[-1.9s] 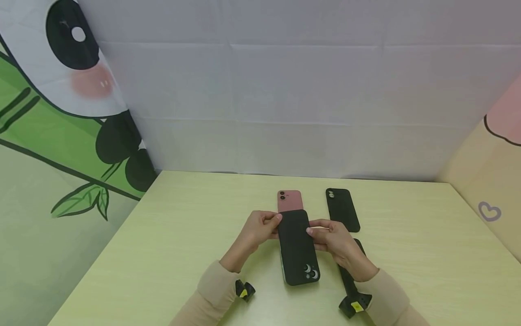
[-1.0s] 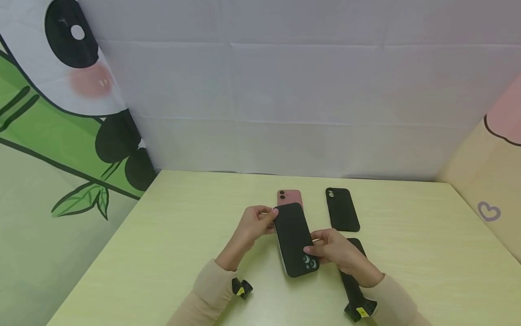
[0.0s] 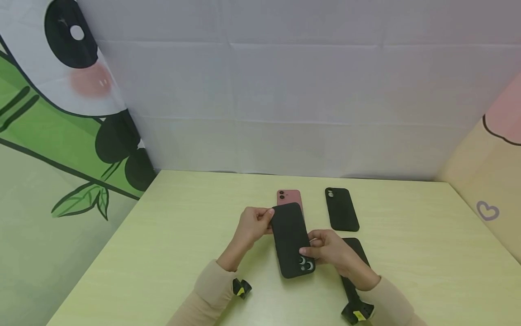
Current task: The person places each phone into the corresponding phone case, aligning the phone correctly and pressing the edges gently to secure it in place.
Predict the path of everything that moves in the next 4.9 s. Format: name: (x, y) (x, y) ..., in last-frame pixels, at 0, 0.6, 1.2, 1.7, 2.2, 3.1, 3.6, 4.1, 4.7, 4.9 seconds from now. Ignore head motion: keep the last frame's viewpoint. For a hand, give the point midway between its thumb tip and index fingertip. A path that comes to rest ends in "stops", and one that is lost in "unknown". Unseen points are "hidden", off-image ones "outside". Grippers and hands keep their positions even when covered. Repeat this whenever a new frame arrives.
phone in black case with silver camera rings: (293, 240) (293, 249) (299, 244) (305, 228) (305, 225) (303, 231) (300, 225) (294, 223) stops
left hand: (267, 211) (275, 215) (280, 219) (281, 247) (282, 241) (278, 244) (270, 226) (259, 216) stops
right hand: (295, 246) (295, 227) (301, 224) (313, 215) (315, 215) (314, 207) (316, 209) (310, 213) stops

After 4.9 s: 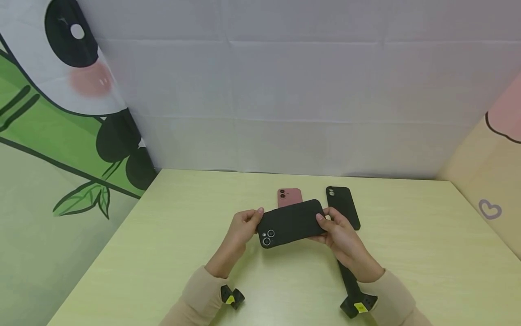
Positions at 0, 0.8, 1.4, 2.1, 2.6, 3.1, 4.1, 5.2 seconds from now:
phone in black case with silver camera rings: (291, 224) (286, 222) (294, 213) (290, 213) (287, 218) (283, 222) (282, 217) (283, 231)
left hand: (257, 214) (253, 208) (264, 213) (260, 213) (256, 212) (253, 207) (259, 206) (266, 219)
right hand: (309, 216) (306, 223) (315, 216) (307, 214) (302, 222) (297, 231) (297, 227) (292, 231)

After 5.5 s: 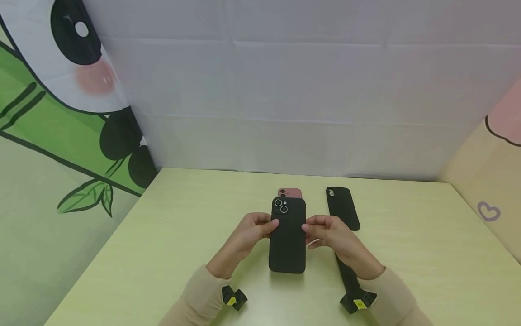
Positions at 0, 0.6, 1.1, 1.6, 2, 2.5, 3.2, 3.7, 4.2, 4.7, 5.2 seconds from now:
phone in black case with silver camera rings: (287, 235) (293, 233) (300, 222) (302, 230) (300, 231) (291, 229) (273, 225) (266, 229) (262, 230) stops
left hand: (272, 223) (277, 224) (281, 241) (281, 245) (285, 251) (277, 250) (258, 244) (250, 248) stops
right hand: (295, 229) (300, 225) (307, 218) (312, 207) (314, 211) (303, 208) (281, 201) (270, 206) (265, 206) stops

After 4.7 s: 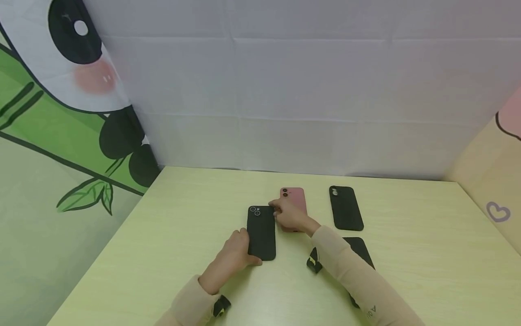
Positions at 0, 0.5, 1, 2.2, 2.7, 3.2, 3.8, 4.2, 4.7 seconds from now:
black smartphone: (360, 253) (360, 253) (360, 253) (368, 279) (367, 276) (357, 275) (343, 272) (343, 274) (339, 271)
left hand: (247, 250) (247, 251) (263, 243) (336, 256) (339, 261) (332, 257) (326, 254) (337, 254) (338, 258)
right hand: (264, 207) (265, 205) (296, 193) (333, 200) stops

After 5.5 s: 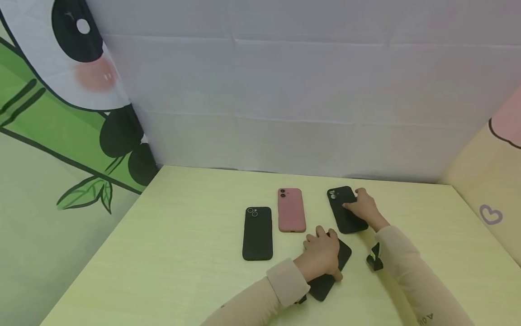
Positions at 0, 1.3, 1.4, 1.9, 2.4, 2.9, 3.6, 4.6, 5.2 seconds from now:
black phone case with camera cutouts: (348, 209) (345, 209) (346, 208) (347, 203) (344, 205) (333, 214) (325, 224) (322, 220) (320, 216)
black smartphone: (329, 266) (325, 269) (325, 269) (323, 262) (316, 237) (311, 227) (305, 227) (307, 221) (307, 219)
left hand: (329, 255) (314, 244) (315, 244) (310, 236) (299, 217) (292, 207) (288, 205) (293, 203) (296, 200)
right hand: (342, 197) (348, 198) (349, 198) (351, 195) (347, 194) (337, 202) (327, 211) (320, 207) (319, 205)

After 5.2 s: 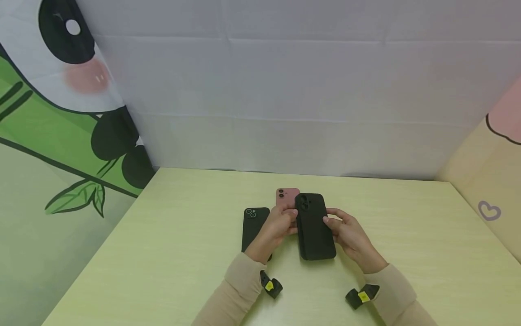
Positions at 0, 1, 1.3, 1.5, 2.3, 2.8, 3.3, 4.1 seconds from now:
black phone case with camera cutouts: (316, 226) (313, 230) (312, 231) (311, 231) (311, 242) (306, 247) (316, 234) (320, 214)
black smartphone: (302, 228) (312, 231) (311, 231) (311, 231) (311, 242) (306, 247) (316, 234) (320, 214)
left hand: (291, 208) (292, 211) (291, 211) (290, 210) (296, 215) (293, 214) (299, 224) (284, 214)
right hand: (315, 214) (313, 220) (313, 221) (311, 221) (319, 218) (314, 222) (327, 214) (335, 206)

